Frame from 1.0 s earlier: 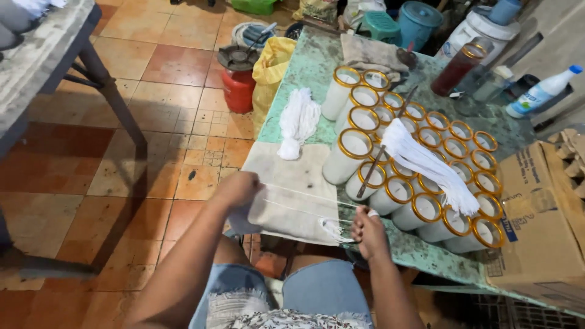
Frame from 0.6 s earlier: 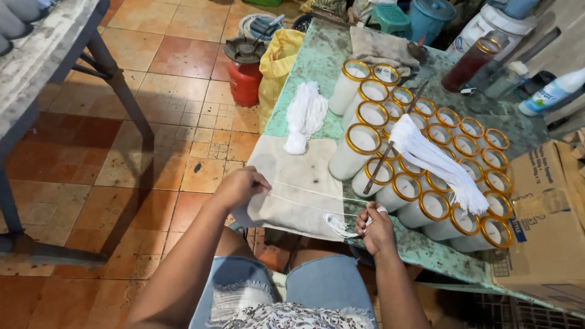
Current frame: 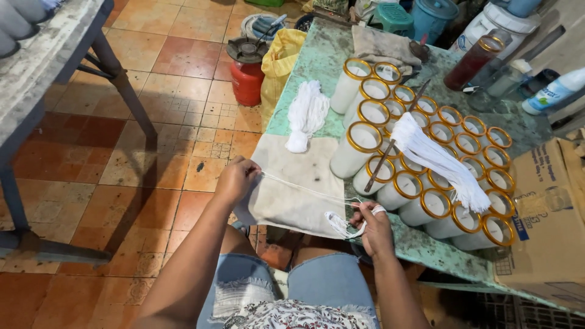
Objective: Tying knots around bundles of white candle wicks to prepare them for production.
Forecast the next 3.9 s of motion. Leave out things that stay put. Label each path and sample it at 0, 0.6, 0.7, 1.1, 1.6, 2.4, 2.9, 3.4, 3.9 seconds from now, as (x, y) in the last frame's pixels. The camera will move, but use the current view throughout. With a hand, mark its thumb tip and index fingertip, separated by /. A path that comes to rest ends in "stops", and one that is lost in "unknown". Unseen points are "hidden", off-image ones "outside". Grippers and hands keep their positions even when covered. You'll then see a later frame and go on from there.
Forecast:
single white wick string: (308, 192) (303, 189) (301, 192) (305, 203) (285, 195) (326, 190) (320, 189) (317, 189) (320, 186)
left hand: (259, 173)/(257, 171) (247, 172)/(245, 171) (241, 171)/(238, 170) (253, 168)/(253, 164) (342, 211)/(344, 208) (294, 177)/(292, 181) (273, 175)/(276, 172) (266, 178)/(265, 176) (279, 161)/(277, 160)
right hand: (361, 204)/(365, 204) (366, 207)/(371, 201) (365, 206)/(373, 200) (362, 202)/(362, 196) (348, 207)/(348, 198) (361, 205)/(365, 196) (374, 205)/(374, 197) (379, 207)/(380, 199) (372, 209)/(375, 200)

